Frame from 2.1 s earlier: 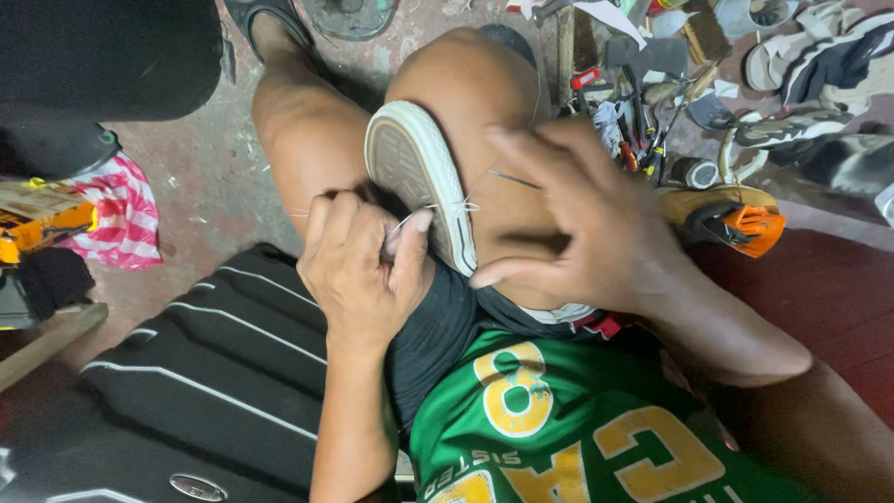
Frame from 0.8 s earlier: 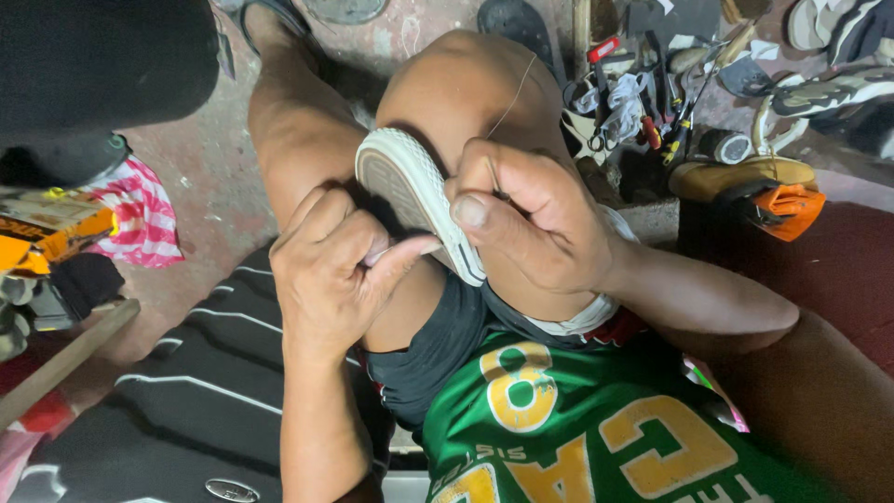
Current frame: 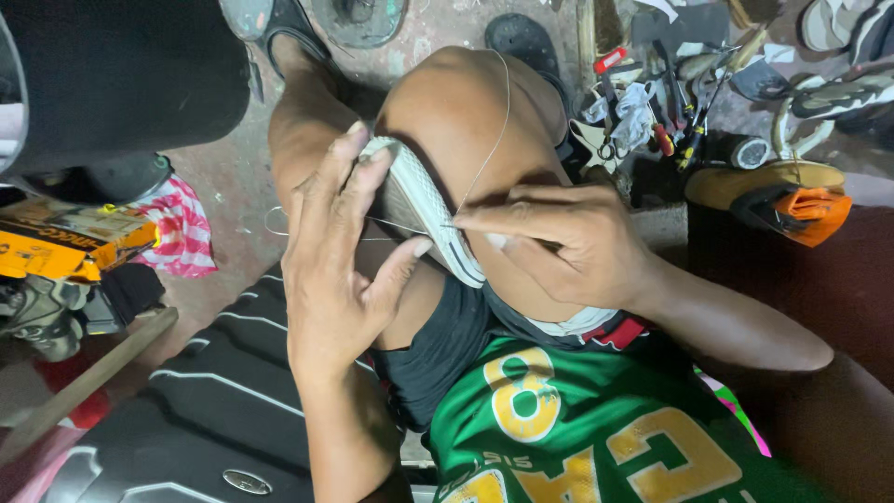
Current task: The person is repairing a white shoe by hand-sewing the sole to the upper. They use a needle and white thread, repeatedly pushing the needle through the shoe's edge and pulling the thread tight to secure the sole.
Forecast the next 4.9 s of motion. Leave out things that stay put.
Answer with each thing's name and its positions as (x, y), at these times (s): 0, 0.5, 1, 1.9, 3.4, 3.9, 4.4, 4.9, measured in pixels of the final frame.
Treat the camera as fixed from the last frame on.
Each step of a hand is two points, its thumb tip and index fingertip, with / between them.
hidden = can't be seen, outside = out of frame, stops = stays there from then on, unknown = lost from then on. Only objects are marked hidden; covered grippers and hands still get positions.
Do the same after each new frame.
white shoe with brown sole: (419, 207) (420, 201) (414, 206) (401, 211) (412, 197) (400, 195) (385, 183) (403, 170)
wooden-handled sewing awl: (468, 228) (466, 224) (453, 205) (489, 186) (453, 199) (480, 199) (506, 200) (531, 193)
white thread: (419, 232) (417, 226) (400, 221) (386, 224) (423, 221) (429, 199) (479, 196) (480, 199)
left hand: (423, 248)/(375, 159) (437, 241)/(376, 151) (438, 238)/(360, 150) (426, 237)/(352, 193) (404, 219)/(374, 195) (461, 210)/(370, 188) (475, 215)/(456, 199) (452, 193)/(441, 182)
right hand: (505, 234)/(469, 216) (494, 228)/(457, 208) (498, 223)/(463, 203) (452, 206)/(469, 192) (455, 222)/(493, 192) (517, 166)/(582, 150) (512, 213)/(590, 186) (508, 220)/(581, 191)

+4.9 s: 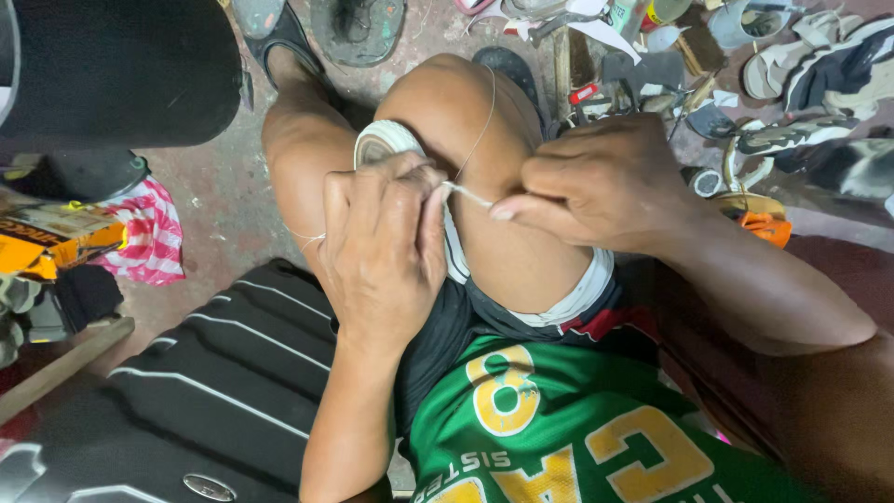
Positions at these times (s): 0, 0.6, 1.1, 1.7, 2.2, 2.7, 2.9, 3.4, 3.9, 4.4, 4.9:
white shoe with brown sole: (398, 161) (383, 179) (400, 189) (401, 188) (398, 199) (389, 195) (402, 188) (404, 198) (399, 189) (405, 195) (414, 198)
wooden-handled sewing awl: (515, 193) (546, 184) (556, 148) (514, 177) (475, 204) (457, 207) (472, 192) (496, 209) (432, 190) (462, 184) (489, 181)
white thread: (468, 194) (458, 208) (454, 189) (456, 225) (413, 221) (389, 219) (357, 217) (388, 209) (437, 199) (394, 219) (498, 99)
left hand: (443, 186)/(434, 173) (413, 227)/(409, 161) (468, 244)/(366, 145) (459, 239)/(366, 145) (409, 252)/(388, 246) (406, 240)/(361, 223) (275, 233)/(243, 290) (397, 238)/(345, 198) (405, 209)/(385, 231) (325, 224)/(333, 222) (431, 225)/(386, 224)
right hand: (493, 219)/(560, 193) (499, 212)/(513, 204) (526, 149)/(540, 147) (512, 196)/(487, 156) (436, 253)/(427, 184) (417, 235)/(399, 189) (419, 235)/(407, 189) (464, 267)/(457, 134) (418, 243)/(397, 147) (456, 235)/(463, 178) (468, 172)/(478, 198)

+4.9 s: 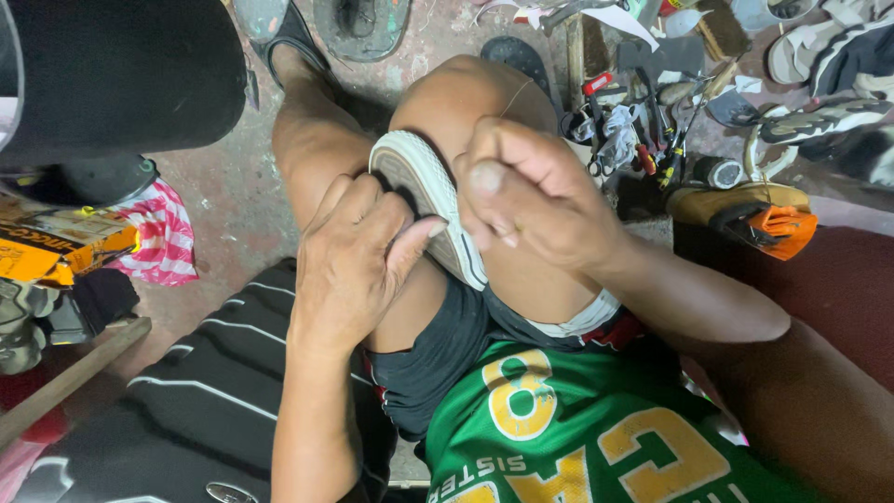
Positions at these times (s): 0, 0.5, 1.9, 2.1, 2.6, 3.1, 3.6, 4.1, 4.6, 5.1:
wooden-handled sewing awl: (503, 182) (538, 179) (470, 204) (483, 197) (516, 181) (510, 181) (458, 189) (471, 185) (496, 159) (465, 204)
white thread: (514, 98) (391, 226) (421, 215) (413, 212) (410, 221) (411, 224) (410, 226) (417, 216) (419, 214) (407, 208)
left hand: (443, 227)/(399, 227) (295, 204)/(281, 222) (454, 231)/(391, 190) (452, 223)/(396, 186) (451, 233)/(397, 193) (445, 240)/(377, 211) (335, 237)/(350, 235) (448, 223)/(400, 185) (454, 231)/(395, 185) (463, 234)/(394, 187)
right hand: (484, 175)/(494, 201) (539, 138)/(510, 169) (512, 227)/(474, 197) (500, 208)/(471, 193) (491, 195)/(469, 189) (468, 199)/(480, 190) (468, 204)/(474, 189) (463, 207)/(513, 185) (482, 193)/(526, 165) (510, 213)/(471, 191)

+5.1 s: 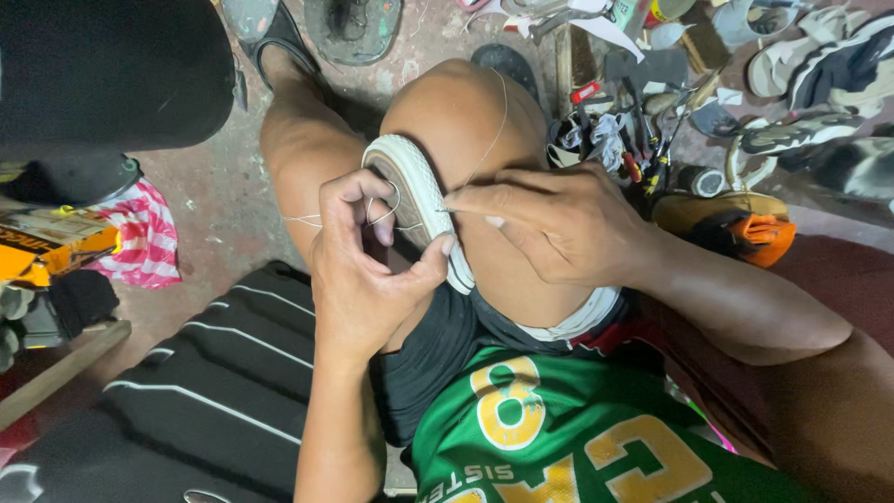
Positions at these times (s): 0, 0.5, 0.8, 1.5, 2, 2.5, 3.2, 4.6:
wooden-handled sewing awl: (450, 210) (450, 206) (444, 205) (508, 184) (498, 184) (476, 182) (445, 201) (574, 141)
white thread: (391, 212) (395, 207) (396, 214) (401, 222) (404, 213) (393, 231) (411, 232) (435, 198)
left hand: (448, 240)/(379, 190) (453, 235)/(382, 186) (456, 237)/(385, 191) (458, 252)/(401, 199) (457, 244)/(392, 204) (383, 265)/(334, 222) (380, 221)/(391, 203) (453, 221)/(361, 178)
right hand: (495, 219)/(456, 196) (503, 221)/(456, 196) (509, 251)/(460, 200) (481, 203)/(466, 197) (462, 203)/(471, 192) (477, 188)/(492, 189) (467, 200)/(454, 188) (524, 147)/(572, 145)

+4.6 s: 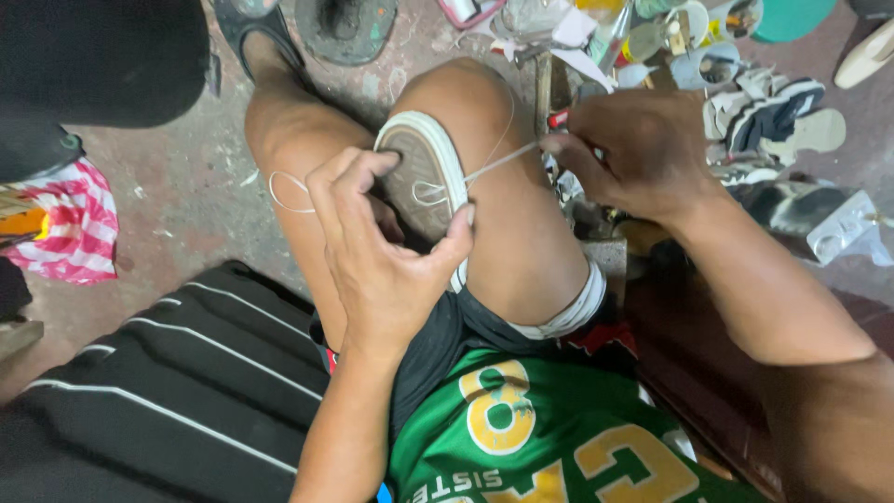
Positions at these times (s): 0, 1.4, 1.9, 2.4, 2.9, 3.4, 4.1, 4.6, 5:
white shoe with brown sole: (423, 189) (456, 165) (444, 171) (426, 194) (418, 190) (413, 197) (427, 189) (433, 186) (437, 182)
wooden-handled sewing awl: (580, 147) hidden hidden (533, 195) (487, 199) (478, 197) (479, 176) (468, 173) (584, 114)
white thread: (447, 187) (472, 195) (459, 191) (450, 195) (423, 197) (368, 211) (418, 198) (407, 185) (483, 176)
left hand: (466, 209)/(386, 153) (491, 221)/(430, 104) (491, 229)/(403, 97) (402, 227)/(376, 176) (368, 227)/(373, 216) (247, 209)/(227, 251) (422, 205)/(392, 219) (357, 184)/(363, 198) (431, 197)/(399, 178)
right hand: (534, 148)/(576, 152) (482, 184)/(494, 172) (661, 137)/(647, 70) (498, 231)/(485, 157) (428, 229)/(431, 171) (426, 217)/(427, 168) (449, 263)/(460, 134) (443, 241)/(455, 127) (545, 154)/(546, 175)

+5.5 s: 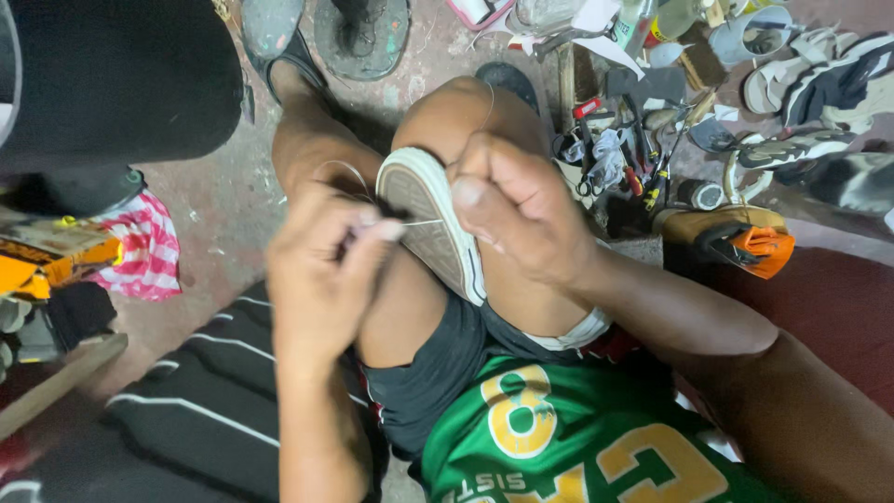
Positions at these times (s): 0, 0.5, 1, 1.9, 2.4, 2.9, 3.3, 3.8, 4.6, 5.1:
white shoe with brown sole: (430, 221) (424, 206) (435, 204) (427, 213) (428, 216) (425, 218) (422, 220) (412, 212) (423, 213) (421, 207)
wooden-handled sewing awl: (556, 178) (558, 213) (532, 224) (459, 195) (517, 183) (505, 184) (506, 185) (502, 178) (452, 192) (453, 195)
white thread: (419, 224) (403, 212) (414, 212) (403, 214) (405, 222) (402, 224) (404, 225) (404, 221) (420, 220) (418, 218)
left hand: (381, 214)/(359, 223) (439, 249)/(359, 147) (459, 236)/(397, 138) (450, 226)/(379, 181) (449, 233)/(391, 183) (442, 234)/(386, 186) (430, 246)/(371, 220) (369, 243)/(348, 251) (395, 211)/(401, 196) (407, 218)/(387, 191)
right hand: (463, 174)/(476, 197) (519, 203)/(493, 179) (492, 216)/(461, 196) (492, 198)/(459, 188) (494, 200)/(471, 193) (471, 209)/(466, 204) (463, 196)/(474, 195) (466, 193)/(464, 184) (466, 202)/(457, 189) (455, 216)/(474, 188)

